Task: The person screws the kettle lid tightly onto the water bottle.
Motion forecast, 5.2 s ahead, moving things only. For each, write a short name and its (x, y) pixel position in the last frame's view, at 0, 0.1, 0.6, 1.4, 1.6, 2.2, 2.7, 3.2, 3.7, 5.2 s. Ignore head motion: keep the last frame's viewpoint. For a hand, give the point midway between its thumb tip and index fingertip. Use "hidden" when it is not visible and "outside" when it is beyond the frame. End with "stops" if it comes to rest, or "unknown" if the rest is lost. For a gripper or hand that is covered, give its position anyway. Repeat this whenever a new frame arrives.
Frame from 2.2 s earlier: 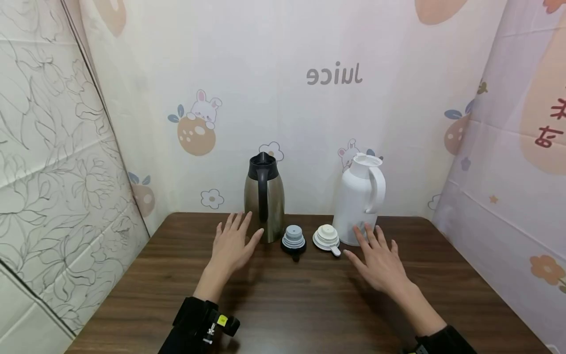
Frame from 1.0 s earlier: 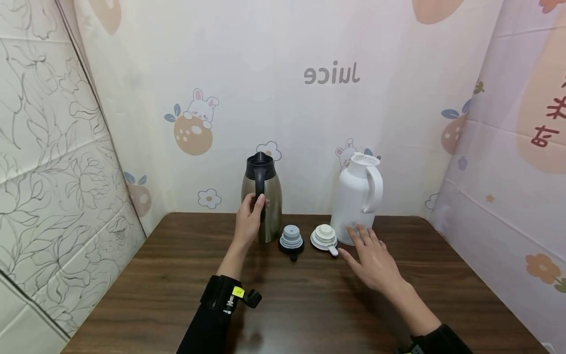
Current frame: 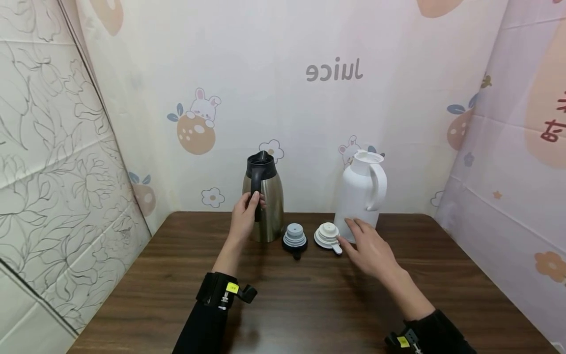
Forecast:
stainless steel thermos kettle with black handle: (264, 198) (263, 198) (259, 200) (258, 202) (256, 205) (251, 214) (250, 214) (250, 219) (251, 230) (260, 246)
left hand: (268, 194) (265, 194) (251, 193) (249, 194) (245, 197) (230, 203) (228, 201) (224, 205) (219, 214) (223, 228)
right hand: (352, 230) (352, 231) (354, 232) (354, 243) (354, 245) (358, 245) (358, 245) (358, 247) (356, 247) (345, 239)

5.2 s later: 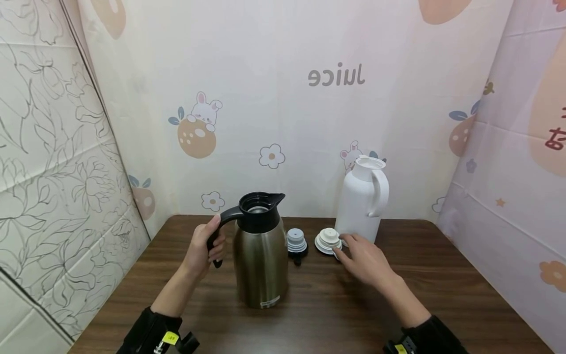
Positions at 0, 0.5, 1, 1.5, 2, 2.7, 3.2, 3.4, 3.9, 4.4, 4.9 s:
black and gray screw lid: (296, 245) (296, 245) (296, 245) (294, 243) (293, 244) (303, 257) (309, 266) (311, 266) (311, 266) stops
right hand: (346, 245) (325, 234) (309, 230) (297, 236) (296, 242) (307, 255) (313, 266) (314, 263) (319, 268) (317, 271) (317, 265)

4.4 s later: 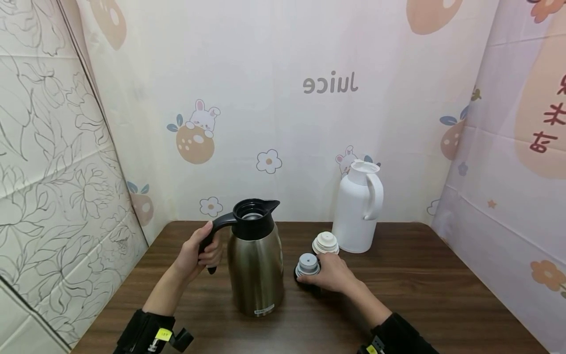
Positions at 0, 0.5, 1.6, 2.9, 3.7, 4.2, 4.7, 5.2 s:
black and gray screw lid: (308, 268) (309, 264) (314, 251) (324, 242) (326, 241) (329, 238) (334, 226) (322, 192)
left hand: (215, 238) (215, 238) (215, 238) (215, 238) (215, 237) (223, 240) stops
right hand: (314, 274) (314, 268) (318, 252) (332, 229) (334, 227) (337, 224) (342, 209) (332, 171)

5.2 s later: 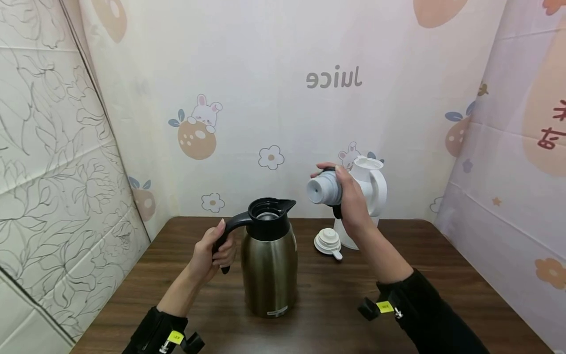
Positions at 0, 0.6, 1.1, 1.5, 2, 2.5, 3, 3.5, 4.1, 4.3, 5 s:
black and gray screw lid: (326, 189) (279, 191) (267, 202) (264, 207) (264, 208) (263, 209) (261, 210) (259, 211) (266, 211) (266, 212) (260, 211)
right hand: (336, 168) (276, 174) (258, 192) (252, 200) (253, 206) (252, 210) (251, 208) (250, 208) (254, 215) (254, 214) (250, 209)

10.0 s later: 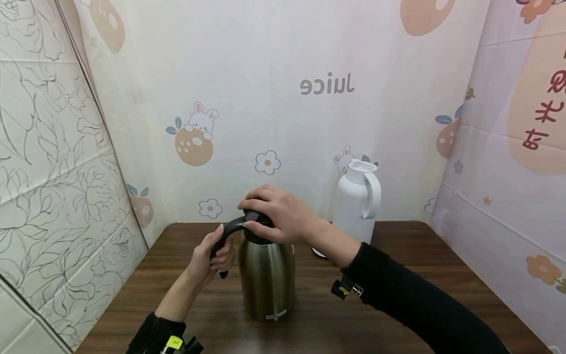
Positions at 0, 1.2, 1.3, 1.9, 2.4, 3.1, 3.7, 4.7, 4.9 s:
right hand: (250, 217) (249, 214) (249, 215) (247, 212) (244, 206) (247, 218) (243, 211) (245, 219) (244, 216)

